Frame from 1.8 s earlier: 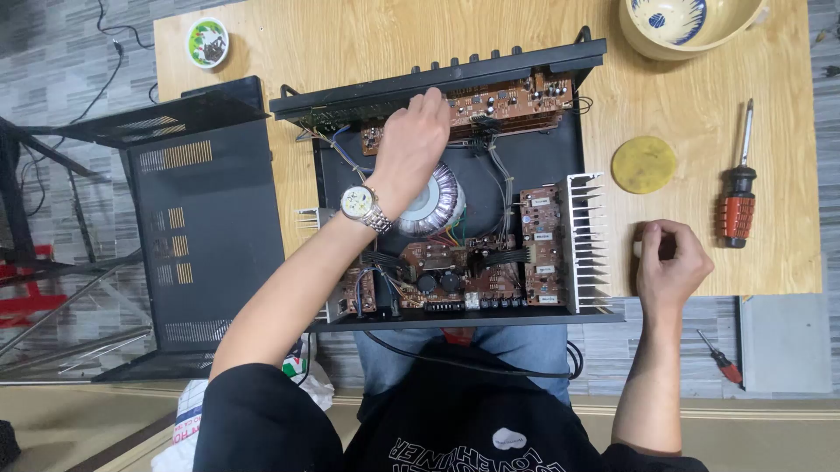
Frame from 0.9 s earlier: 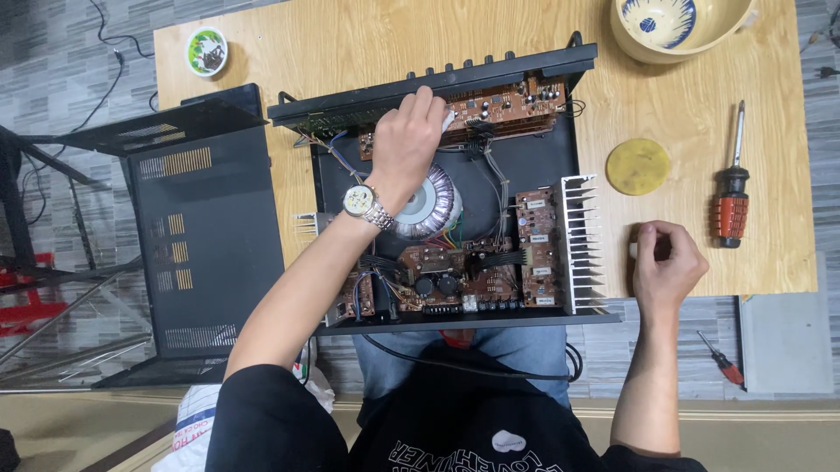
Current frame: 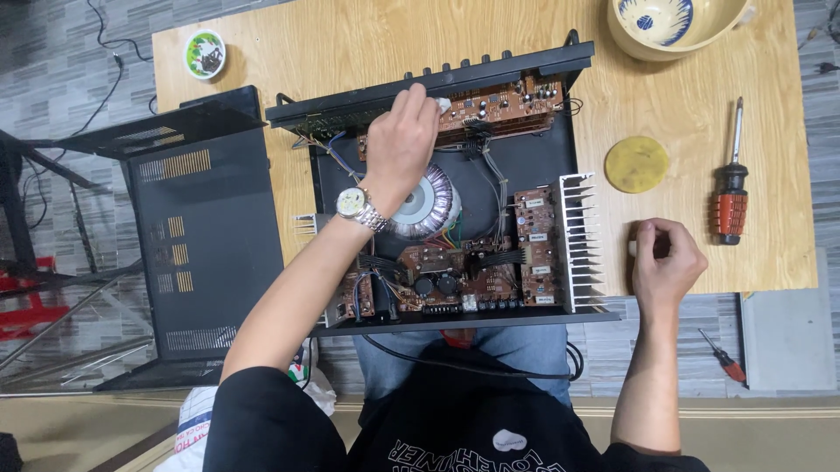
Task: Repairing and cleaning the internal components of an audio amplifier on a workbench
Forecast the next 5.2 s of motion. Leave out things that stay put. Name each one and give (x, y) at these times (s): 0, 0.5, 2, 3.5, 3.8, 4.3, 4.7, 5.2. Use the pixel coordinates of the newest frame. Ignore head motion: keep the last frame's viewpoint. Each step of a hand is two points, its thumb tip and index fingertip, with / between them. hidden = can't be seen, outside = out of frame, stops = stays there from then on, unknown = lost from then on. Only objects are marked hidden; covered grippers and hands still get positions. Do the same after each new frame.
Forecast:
white cleaning wipe: (442, 105) (449, 111) hidden (385, 91) (355, 93) (376, 83) (465, 70) (414, 84)
left hand: (437, 102)/(427, 121) (440, 117)/(436, 121) (470, 106)/(472, 111) (389, 88)/(386, 97) (358, 90)/(354, 96) (379, 81)/(376, 82) (467, 61)/(464, 73) (422, 81)/(412, 88)

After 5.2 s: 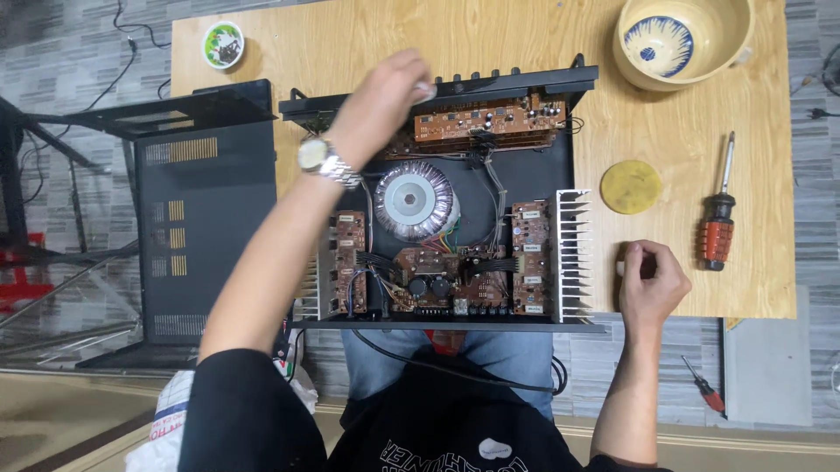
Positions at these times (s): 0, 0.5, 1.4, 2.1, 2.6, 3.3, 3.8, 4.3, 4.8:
white cleaning wipe: (425, 92) (522, 84) (616, 75) (266, 103) (345, 98) (272, 116) (275, 115) stops
left hand: (433, 90)/(423, 95) (521, 76)/(519, 86) (607, 62)/(613, 68) (273, 91)/(270, 93) (353, 97)/(349, 103) (272, 116)/(271, 114) (276, 133)/(286, 124) (277, 140)/(283, 122) (284, 130)/(289, 127)

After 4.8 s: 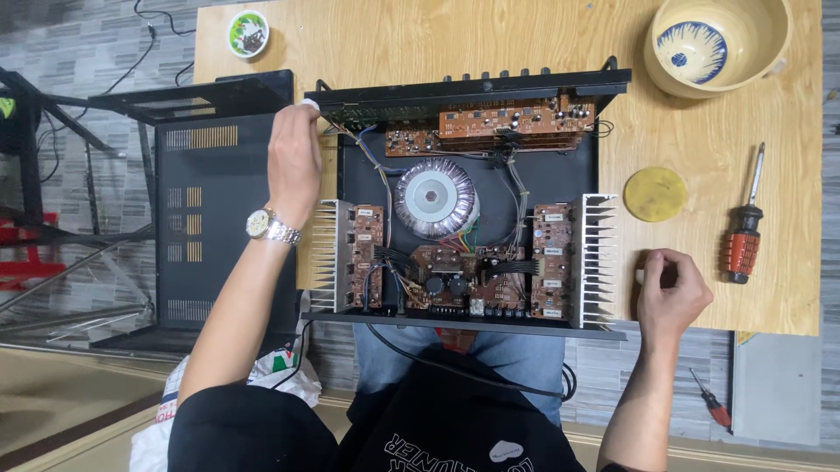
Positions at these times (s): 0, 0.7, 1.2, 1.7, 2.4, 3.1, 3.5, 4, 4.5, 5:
white cleaning wipe: (310, 106) (336, 117) (378, 99) (372, 101) (435, 102) (504, 102) hidden hidden hidden (558, 88)
left hand: (313, 120)/(318, 117) (320, 106)/(326, 101) (373, 113)/(381, 104) (366, 119)/(372, 109) (424, 121)/(439, 99) (479, 120)/(501, 94) (561, 103)/(575, 93) (535, 95)/(547, 93) (497, 105)/(489, 104) (552, 107)/(559, 99)

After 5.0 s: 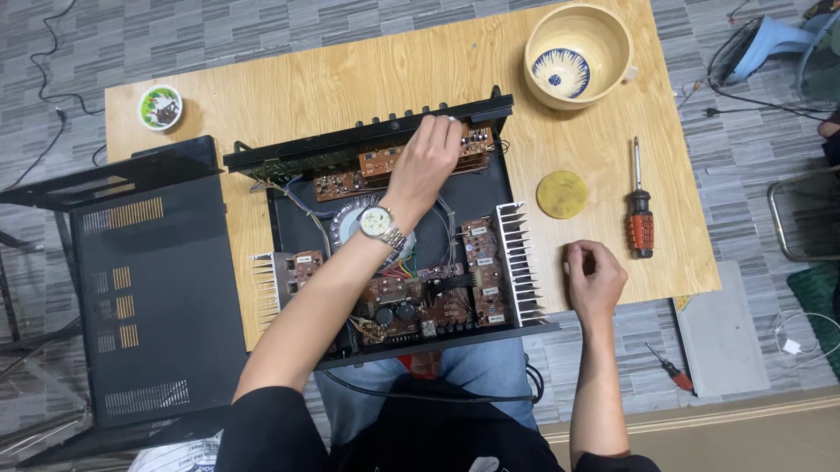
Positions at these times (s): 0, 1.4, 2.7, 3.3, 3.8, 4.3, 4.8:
left hand: (448, 135)/(451, 128) (520, 112)/(520, 119) (499, 116)/(528, 99) (502, 109)/(502, 115) (477, 112)/(478, 118) (340, 145)/(344, 144) (299, 153)/(309, 151)

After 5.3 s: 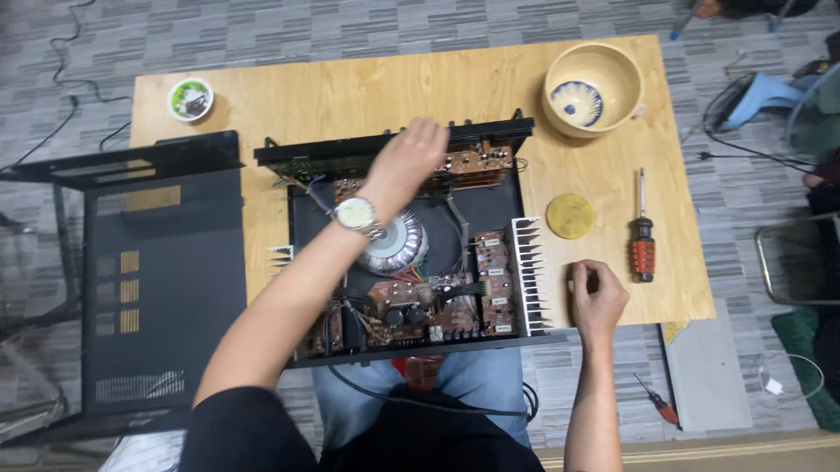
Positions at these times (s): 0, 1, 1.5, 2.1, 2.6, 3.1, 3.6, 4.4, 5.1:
white cleaning wipe: hidden hidden (266, 155) (235, 178) (223, 196) (223, 198) stops
left hand: (431, 142)/(433, 143) (377, 158)/(388, 144) (270, 175)/(257, 155) (221, 176)/(223, 163) (205, 190)/(201, 188) (219, 210)/(225, 200) (273, 312)/(255, 286) (286, 307)/(264, 281) (288, 303)/(267, 280)
right hand: (580, 264)/(578, 265) (583, 265)/(581, 266) (581, 262)/(579, 264) (580, 265)/(578, 266) (582, 263)/(579, 266) (580, 265)/(577, 267) (584, 265)/(579, 265) (554, 193)/(560, 195) (454, 158)/(446, 150)

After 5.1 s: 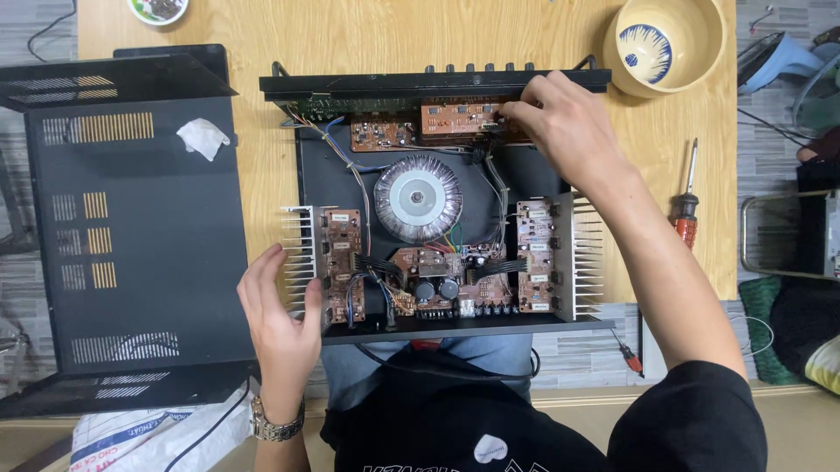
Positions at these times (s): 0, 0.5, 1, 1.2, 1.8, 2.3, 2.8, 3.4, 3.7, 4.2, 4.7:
left hand: (312, 281)/(285, 253) (312, 280)/(287, 252) (311, 280)/(288, 253) (312, 280)/(289, 253) (313, 283)/(291, 258) (337, 276)/(312, 247) (389, 146)/(428, 115) (429, 131)/(428, 116) (426, 131)/(429, 116) (431, 131)/(449, 124) (434, 124)/(449, 124)
right hand: (511, 113)/(502, 102) (484, 154)/(497, 119) (487, 129)/(500, 120) (490, 122)/(504, 125) (588, 162)/(595, 167) (646, 240)/(694, 221) (646, 247)/(690, 232) (642, 243)/(690, 227) stops

